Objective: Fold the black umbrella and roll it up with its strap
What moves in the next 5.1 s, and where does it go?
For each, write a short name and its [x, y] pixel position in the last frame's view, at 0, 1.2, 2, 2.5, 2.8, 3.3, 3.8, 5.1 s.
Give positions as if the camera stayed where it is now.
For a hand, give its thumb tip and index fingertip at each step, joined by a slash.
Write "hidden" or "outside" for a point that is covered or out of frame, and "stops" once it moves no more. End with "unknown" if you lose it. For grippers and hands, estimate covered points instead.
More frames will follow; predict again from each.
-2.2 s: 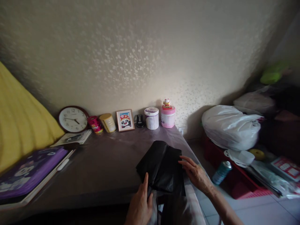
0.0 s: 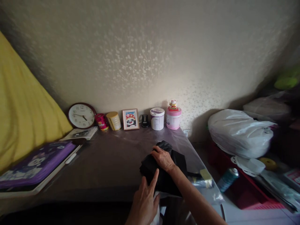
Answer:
right hand: [153, 154]/[151, 154] [163, 147]/[160, 144] [184, 154]/[181, 152] [183, 165]/[185, 160] [183, 166]/[183, 161] [176, 158]/[176, 153] [159, 151]/[160, 147] [156, 156]/[153, 155]

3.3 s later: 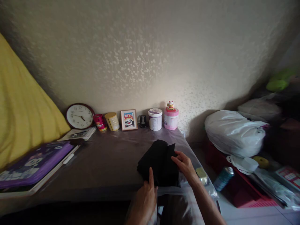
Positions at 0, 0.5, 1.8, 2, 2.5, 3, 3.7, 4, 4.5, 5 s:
left hand: [154, 187]/[150, 169] [153, 189]/[151, 171] [154, 188]/[151, 169] [153, 187]/[150, 170] [153, 188]/[150, 170] [152, 188]/[149, 171] [152, 186]/[149, 170] [153, 187]/[149, 170] [151, 181]/[146, 169] [151, 184]/[147, 169]
right hand: [172, 156]/[173, 152] [156, 150]/[158, 146] [153, 155]/[150, 153] [155, 158]/[152, 157] [155, 153]/[153, 150] [151, 160]/[148, 159] [180, 157]/[179, 156] [176, 156]/[174, 152] [168, 166]/[165, 159] [165, 196]/[163, 200]

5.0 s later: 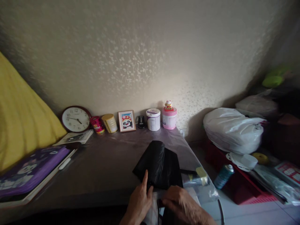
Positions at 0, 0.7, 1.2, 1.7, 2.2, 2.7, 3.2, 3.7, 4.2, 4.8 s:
left hand: [150, 186]/[146, 171] [150, 188]/[148, 172] [152, 189]/[148, 171] [152, 189]/[148, 172] [151, 189]/[144, 169] [152, 189]/[148, 170] [152, 189]/[148, 171] [150, 188]/[147, 172] [148, 183]/[145, 170] [146, 181]/[143, 169]
right hand: [164, 199]/[163, 203] [174, 164]/[174, 160] [159, 155]/[160, 149] [152, 156]/[155, 148] [150, 159]/[147, 157] [154, 160]/[150, 161] [162, 147]/[157, 145] [172, 150]/[169, 147] [170, 158]/[166, 155] [161, 171]/[158, 164]

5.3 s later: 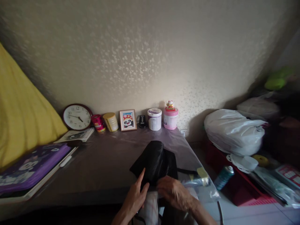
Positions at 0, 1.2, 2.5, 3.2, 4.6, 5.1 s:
left hand: [148, 181]/[145, 169] [150, 183]/[146, 169] [150, 186]/[143, 172] [150, 188]/[147, 171] [150, 184]/[144, 170] [149, 184]/[144, 169]
right hand: [162, 186]/[158, 188] [170, 158]/[169, 154] [152, 156]/[149, 151] [153, 161]/[150, 159] [167, 162]/[162, 159] [162, 186]/[158, 189]

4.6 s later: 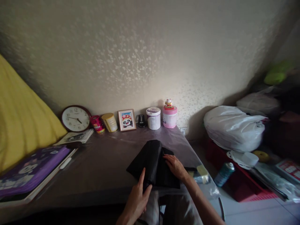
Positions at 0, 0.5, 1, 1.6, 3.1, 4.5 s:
right hand: [166, 161]/[162, 158] [162, 185]/[157, 188] [167, 173]/[162, 172] [174, 158]/[174, 156] [152, 149]/[154, 144] [159, 150]/[154, 147]

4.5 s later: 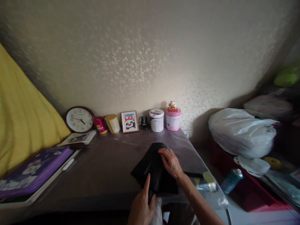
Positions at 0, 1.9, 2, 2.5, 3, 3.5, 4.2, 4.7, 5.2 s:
black folding umbrella: [155, 170] [161, 169] [157, 172] [153, 174] stops
left hand: [152, 193]/[148, 175] [154, 190]/[148, 173] [151, 190]/[148, 179] [148, 191]/[146, 183] [148, 191]/[144, 181] [148, 191]/[142, 179] stops

